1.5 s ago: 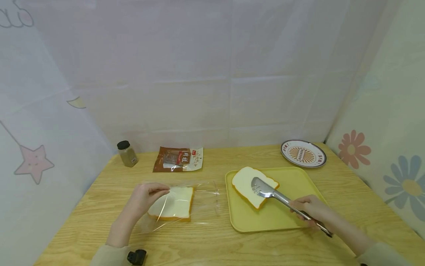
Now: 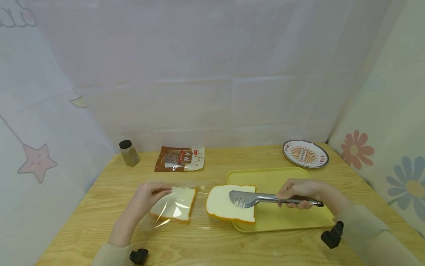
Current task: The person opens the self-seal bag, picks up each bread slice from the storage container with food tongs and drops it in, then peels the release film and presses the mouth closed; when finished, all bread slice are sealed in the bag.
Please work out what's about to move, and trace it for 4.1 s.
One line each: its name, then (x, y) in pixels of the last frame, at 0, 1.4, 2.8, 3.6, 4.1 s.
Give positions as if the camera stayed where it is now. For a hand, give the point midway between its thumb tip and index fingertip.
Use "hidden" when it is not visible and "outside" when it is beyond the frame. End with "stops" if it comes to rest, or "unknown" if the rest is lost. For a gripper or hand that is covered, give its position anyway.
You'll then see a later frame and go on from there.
metal food tongs: (274, 199) (263, 190) (231, 193) (226, 194) (225, 193)
white bread slice: (231, 203) (224, 197) (194, 199) (189, 201) (188, 198)
right hand: (274, 203) (262, 192) (231, 195) (225, 197) (224, 196)

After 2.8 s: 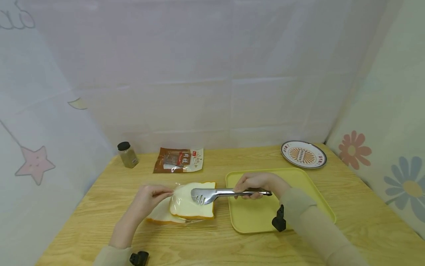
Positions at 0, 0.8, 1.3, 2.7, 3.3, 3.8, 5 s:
metal food tongs: (230, 194) (225, 195) (224, 194) (218, 194) (216, 194) (212, 196) (215, 193)
white bread slice: (193, 200) (188, 202) (187, 199) (181, 201) stops
white bread slice: (163, 211) (163, 211) (163, 211) (159, 221) (161, 220) stops
right hand: (230, 196) (224, 198) (223, 197) (217, 197) (215, 197) stops

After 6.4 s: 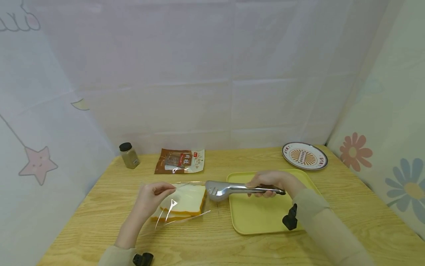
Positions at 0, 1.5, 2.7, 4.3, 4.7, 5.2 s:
metal food tongs: (244, 190) (313, 191) (355, 193) (353, 196) (357, 201) (357, 201)
right hand: (242, 192) (308, 194) (355, 196) (348, 192) (312, 183) (254, 204)

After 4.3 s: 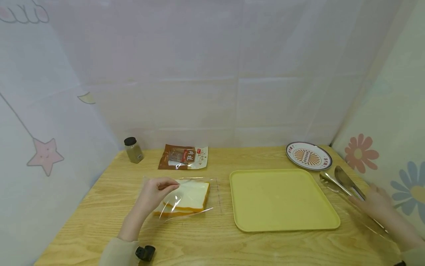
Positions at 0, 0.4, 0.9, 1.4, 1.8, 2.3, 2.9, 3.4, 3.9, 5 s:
right hand: (352, 193) (315, 184) (257, 202) (219, 214) (204, 216) (200, 209) (200, 209) (200, 209) (200, 208) (203, 201)

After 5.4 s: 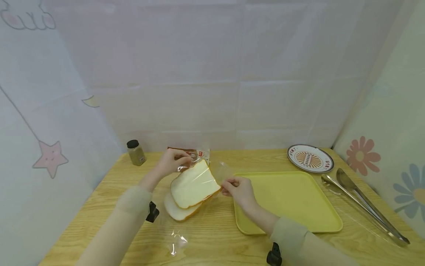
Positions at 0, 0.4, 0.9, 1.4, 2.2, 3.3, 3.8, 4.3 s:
white bread slice: (195, 185) (210, 177) (210, 176) (209, 174) (205, 191) (208, 200) stops
white bread slice: (178, 208) (187, 181) (190, 180) (185, 181) (181, 195) (183, 204) stops
clear self-seal plastic bag: (190, 194) (204, 178) (205, 168) (200, 166) (199, 180) (200, 185) stops
left hand: (186, 159) (173, 148) (169, 148) (157, 153) (156, 164) (161, 166) stops
right hand: (216, 183) (225, 157) (221, 144) (227, 142) (230, 153) (229, 158) (230, 156) (233, 157)

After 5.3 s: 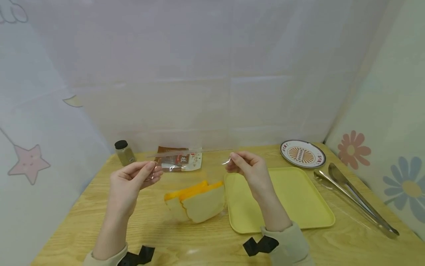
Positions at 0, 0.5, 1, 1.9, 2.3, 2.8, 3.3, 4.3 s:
right hand: (225, 157) (226, 158) (224, 141) (149, 159) (149, 161) (150, 161) (152, 157) (160, 146)

